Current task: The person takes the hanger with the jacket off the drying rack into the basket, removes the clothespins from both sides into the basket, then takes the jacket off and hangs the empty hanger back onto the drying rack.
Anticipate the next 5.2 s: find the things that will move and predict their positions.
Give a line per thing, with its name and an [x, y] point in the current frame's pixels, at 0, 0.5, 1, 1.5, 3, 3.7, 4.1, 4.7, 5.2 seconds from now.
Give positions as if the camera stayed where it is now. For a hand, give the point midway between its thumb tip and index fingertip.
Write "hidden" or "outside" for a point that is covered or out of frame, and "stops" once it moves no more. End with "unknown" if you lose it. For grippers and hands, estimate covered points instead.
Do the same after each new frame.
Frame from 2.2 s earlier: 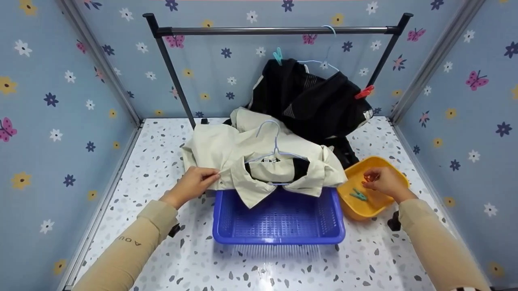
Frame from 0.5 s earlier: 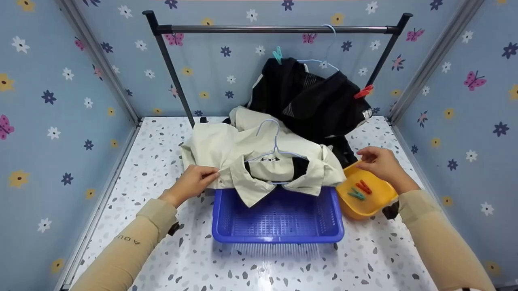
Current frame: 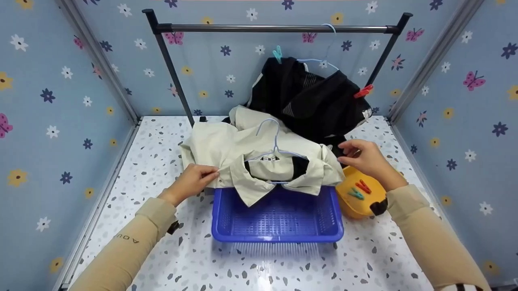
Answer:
light blue wire hanger: [276, 153] [276, 153] [276, 153] [276, 154] [277, 157] [289, 150] [297, 142] [303, 136] [297, 136]
left hand: [215, 171] [214, 171] [215, 171] [215, 171] [224, 160] [217, 155] [216, 150] [214, 151] [219, 158]
right hand: [332, 150] [306, 145] [282, 145] [270, 147] [273, 152] [285, 144] [294, 137] [300, 128] [298, 126]

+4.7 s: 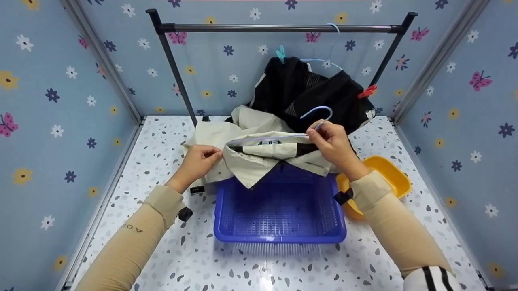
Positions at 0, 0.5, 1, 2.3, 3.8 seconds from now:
light blue wire hanger: [306, 136] [300, 136] [284, 130] [260, 90] [280, 80]
left hand: [217, 151] [222, 158] [224, 164] [228, 173] [227, 172]
right hand: [303, 128] [301, 126] [286, 116] [258, 75] [280, 63]

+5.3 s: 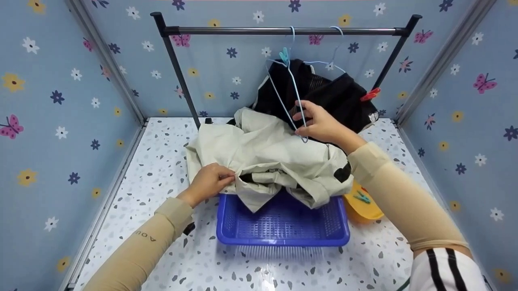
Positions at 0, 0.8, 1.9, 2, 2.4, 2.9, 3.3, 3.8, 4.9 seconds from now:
light blue wire hanger: [288, 84] [249, 85] [221, 84] stops
left hand: [230, 174] [230, 173] [230, 174] [230, 173] [231, 173] [231, 173] [230, 175] [233, 176] [245, 204]
right hand: [289, 114] [263, 115] [232, 117] [234, 117] [250, 121] [274, 133] [289, 166] [300, 190] [303, 201]

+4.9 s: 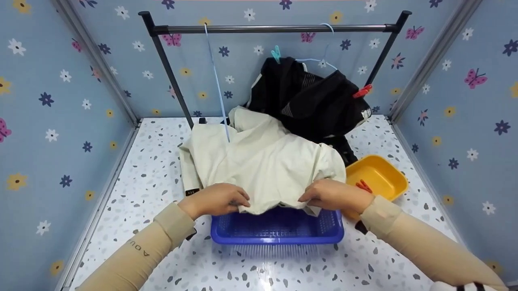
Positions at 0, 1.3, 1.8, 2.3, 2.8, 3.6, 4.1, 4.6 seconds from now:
left hand: [239, 203] [202, 142] [192, 135] [189, 140] [195, 152] [184, 135] [187, 130] [218, 157]
right hand: [297, 200] [319, 145] [321, 145] [316, 147] [315, 148] [314, 142] [307, 135] [298, 142]

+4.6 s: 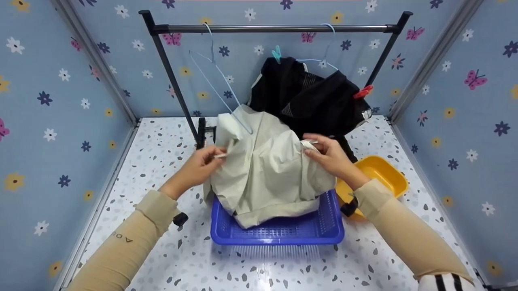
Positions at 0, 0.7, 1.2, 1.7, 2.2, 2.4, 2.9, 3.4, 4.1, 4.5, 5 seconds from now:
left hand: [218, 157] [246, 177] [251, 173] [252, 183] [250, 179] [245, 176] [236, 175] stops
right hand: [299, 142] [285, 175] [284, 199] [289, 180] [314, 145] [312, 149] [310, 143] [306, 127] [281, 168] [277, 198] [280, 189]

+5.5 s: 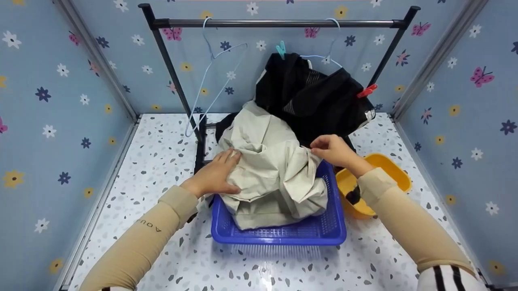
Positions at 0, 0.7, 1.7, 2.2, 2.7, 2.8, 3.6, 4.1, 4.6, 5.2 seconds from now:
left hand: [234, 167] [232, 168] [232, 169] [232, 169] [227, 159] [225, 158] [221, 165] [218, 168] [210, 161] [241, 146]
right hand: [305, 146] [301, 149] [303, 118] [281, 158] [278, 190] [279, 194] [284, 203] [288, 189] [294, 179] [299, 160]

